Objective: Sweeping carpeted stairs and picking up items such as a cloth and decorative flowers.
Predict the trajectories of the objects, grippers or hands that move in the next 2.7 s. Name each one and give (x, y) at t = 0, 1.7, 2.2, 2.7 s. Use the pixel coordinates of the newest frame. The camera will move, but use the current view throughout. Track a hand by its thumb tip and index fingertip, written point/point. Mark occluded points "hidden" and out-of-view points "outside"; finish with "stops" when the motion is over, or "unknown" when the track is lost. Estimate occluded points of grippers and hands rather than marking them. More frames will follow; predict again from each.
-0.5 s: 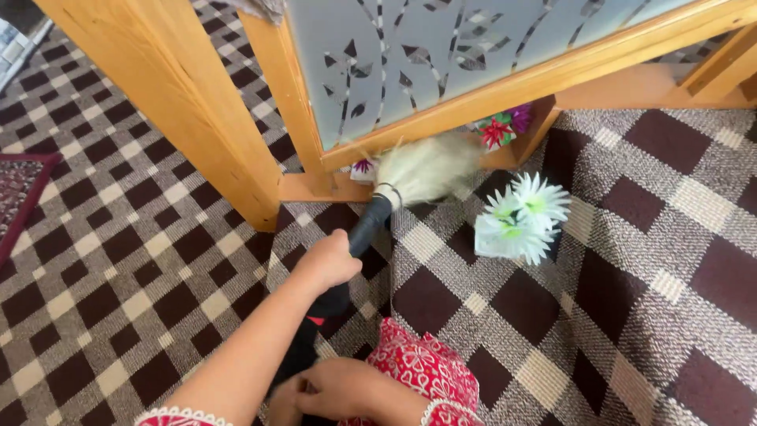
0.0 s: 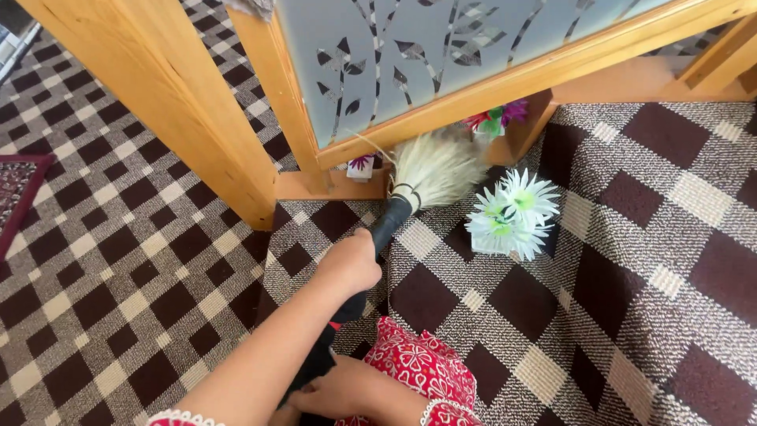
red and purple potted flowers: (493, 122) (529, 161) (553, 162) (544, 165)
right hand: (295, 400)/(305, 396) (535, 164)/(512, 174) (544, 175)/(537, 174) (534, 183)/(532, 179)

